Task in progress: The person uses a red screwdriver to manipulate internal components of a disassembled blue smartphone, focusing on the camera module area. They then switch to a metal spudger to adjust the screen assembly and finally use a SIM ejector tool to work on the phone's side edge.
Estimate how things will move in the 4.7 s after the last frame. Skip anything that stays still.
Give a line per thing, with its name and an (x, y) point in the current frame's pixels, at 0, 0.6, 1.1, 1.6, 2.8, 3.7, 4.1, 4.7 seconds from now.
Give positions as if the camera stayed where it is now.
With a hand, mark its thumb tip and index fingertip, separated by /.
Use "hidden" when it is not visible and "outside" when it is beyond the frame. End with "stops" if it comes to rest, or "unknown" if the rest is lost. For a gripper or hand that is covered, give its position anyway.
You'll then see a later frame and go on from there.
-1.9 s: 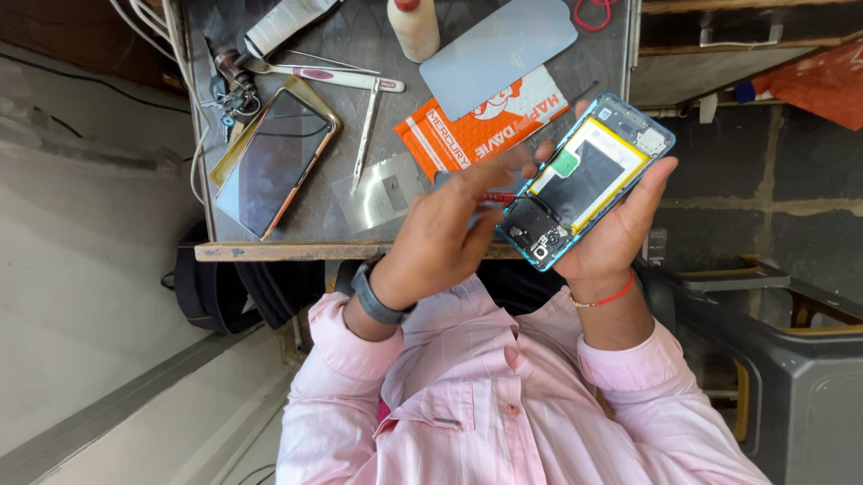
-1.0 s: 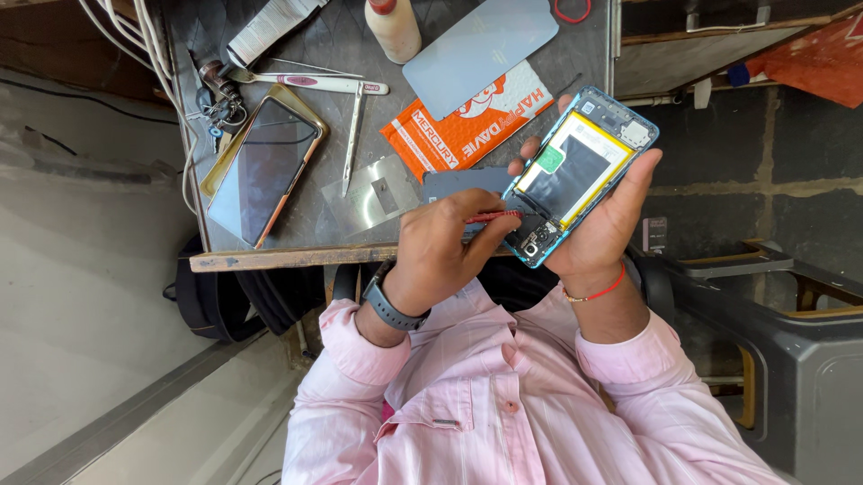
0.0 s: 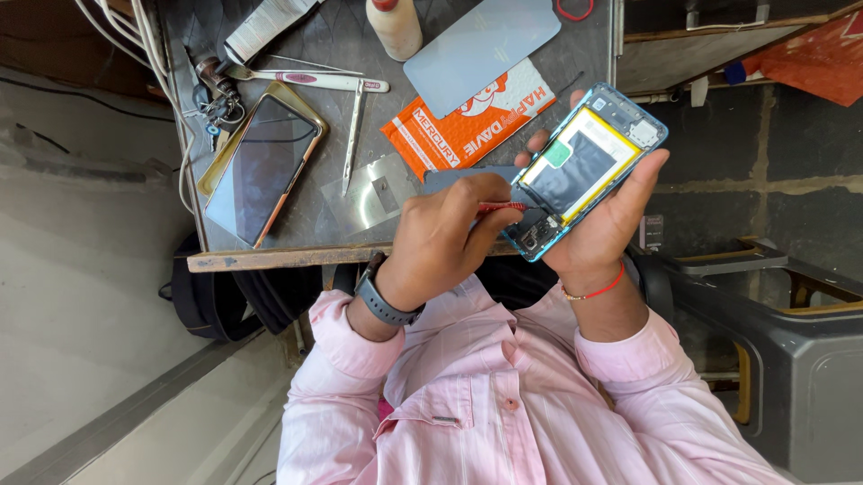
red screwdriver: (494, 206) (501, 215) (467, 214) (483, 220) (468, 208) (465, 223) (488, 225) (495, 227)
left hand: (516, 210)/(500, 186) (513, 225)/(522, 197) (498, 219)/(471, 192) (506, 232)/(488, 208) (500, 213)/(470, 176) (501, 228)/(471, 196) (508, 238)/(482, 216) (504, 230)/(500, 213)
right hand: (679, 151)/(578, 103) (677, 154)/(579, 102) (687, 149)/(587, 102) (686, 149)/(587, 103) (684, 153)/(591, 106) (694, 151)/(599, 102) stops

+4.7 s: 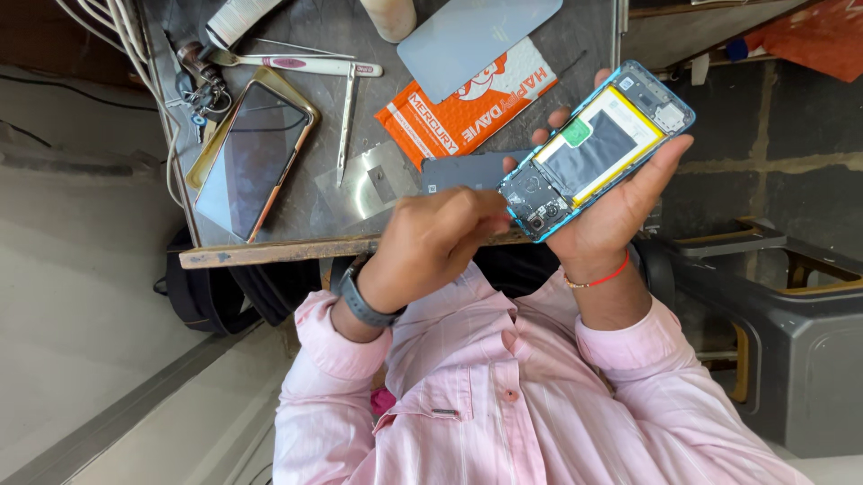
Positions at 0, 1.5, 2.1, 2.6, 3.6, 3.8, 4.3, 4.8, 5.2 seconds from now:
red screwdriver: (495, 220) (501, 215) (512, 214) (506, 209) (492, 225) (490, 224) (500, 225) (511, 226) (521, 227)
left hand: (504, 223)/(500, 206) (523, 218)/(504, 203) (526, 227)/(508, 210) (516, 231)/(498, 206) (533, 237)/(498, 205) (532, 231)/(498, 204) (521, 237)/(523, 224) (527, 241)/(533, 228) (537, 241)/(517, 214)

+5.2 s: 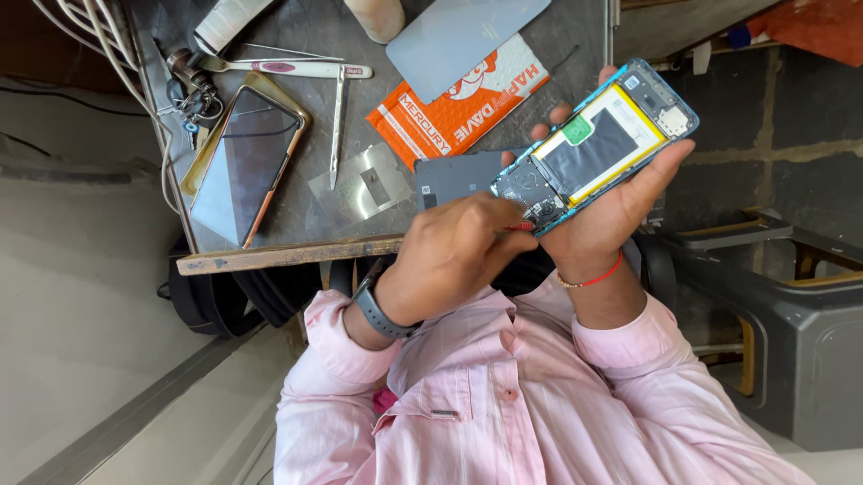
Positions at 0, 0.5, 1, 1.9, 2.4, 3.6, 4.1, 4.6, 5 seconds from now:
red screwdriver: (515, 226) (512, 228) (491, 214) (542, 213) hidden (539, 221) (471, 225) (476, 227) (481, 229)
left hand: (532, 240)/(511, 213) (526, 251)/(519, 221) (532, 221)/(496, 195) (551, 229)/(527, 217) (556, 234)/(535, 219) (545, 239)/(538, 209) (502, 231)/(479, 205) (500, 252)/(502, 240) (501, 245)/(509, 234)

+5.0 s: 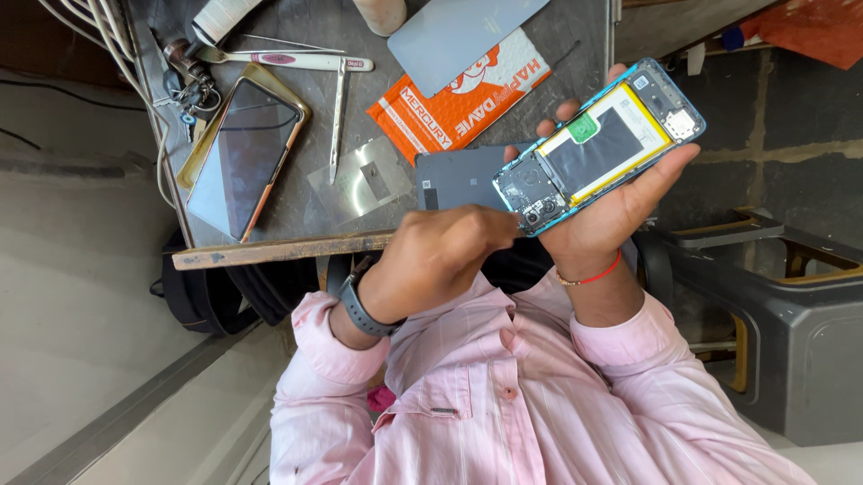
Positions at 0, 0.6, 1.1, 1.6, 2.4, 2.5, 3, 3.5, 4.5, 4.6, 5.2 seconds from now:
disassembled blue smartphone: (599, 148) (600, 149) (599, 150) (595, 164) (550, 137) (544, 142) (552, 137) (582, 140) (592, 161) stops
red screwdriver: (485, 227) (493, 229) (478, 226) (340, 181) (365, 190) (365, 190) (365, 190) (365, 190) (369, 175) (362, 178) (407, 204)
left hand: (504, 244)/(513, 232) (503, 250)/(487, 223) (497, 237)/(478, 204) (352, 174)/(334, 177) (516, 287)/(499, 205) (523, 289)/(502, 210) (522, 277)/(511, 194) (508, 229)/(492, 193) (372, 206)/(346, 199) (362, 201)/(347, 199) (389, 197)/(377, 188)
right hand: (708, 149)/(618, 81) (708, 147)/(618, 80) (710, 147)/(621, 81) (650, 158)/(599, 135) (559, 141)/(590, 85) (559, 139)/(588, 81) (563, 139)/(609, 76) (617, 149)/(626, 89) (701, 141)/(601, 86) (699, 142)/(598, 89) (704, 148)/(600, 89)

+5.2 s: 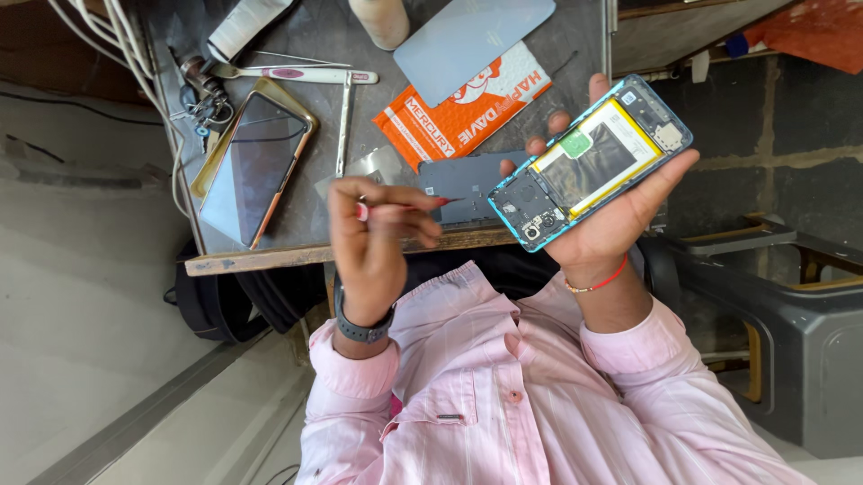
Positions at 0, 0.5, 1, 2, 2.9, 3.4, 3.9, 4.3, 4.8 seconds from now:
red screwdriver: (409, 206) (473, 227) (477, 233) (504, 241) (499, 237) (502, 237) (516, 235) (508, 234) (528, 226)
left hand: (392, 200)/(380, 192) (493, 238)/(459, 200) (501, 237)/(473, 217) (521, 256)/(493, 231) (510, 254)/(488, 222) (525, 245)/(501, 219) (538, 254)/(506, 224) (537, 243)/(518, 226) (554, 243)/(522, 212)
right hand: (701, 150)/(598, 93) (712, 151)/(604, 86) (713, 154)/(605, 96) (711, 156)/(603, 96) (711, 153)/(604, 93) (712, 152)/(604, 93) stops

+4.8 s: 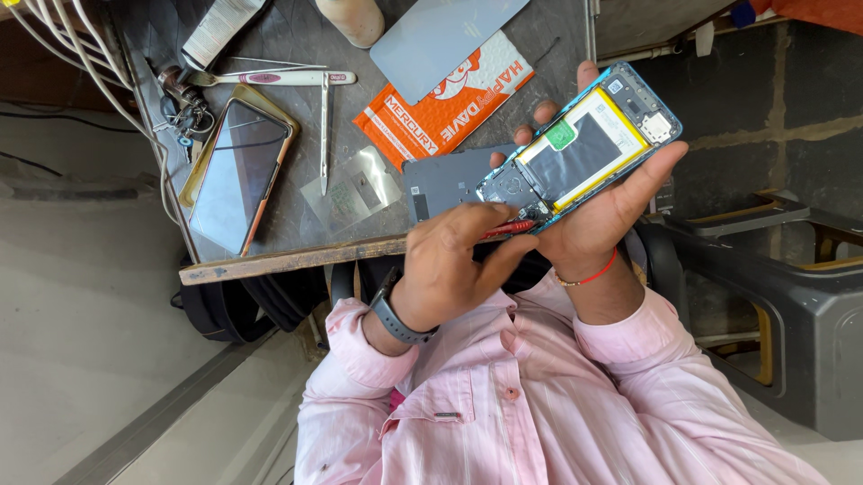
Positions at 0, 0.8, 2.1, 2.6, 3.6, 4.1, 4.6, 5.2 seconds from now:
disassembled blue smartphone: (580, 152) (578, 154) (551, 188) (523, 209) (517, 211) (515, 217) stops
red screwdriver: (502, 229) (484, 205) (397, 133) (413, 182) (428, 159) (419, 158) (434, 169) (411, 156)
left hand: (533, 244)/(496, 215) (508, 208)/(482, 191) (431, 141)/(394, 92) (442, 181)/(410, 157) (457, 155)/(421, 149) (448, 166)/(416, 144) (445, 179)/(436, 146) (446, 150)/(401, 136)
right hand: (699, 142)/(584, 78) (694, 141)/(581, 80) (652, 125)/(523, 114) (595, 135)/(473, 135) (575, 134)/(472, 147) (576, 139)/(467, 142) (574, 136)/(471, 144) (571, 140)/(468, 153)

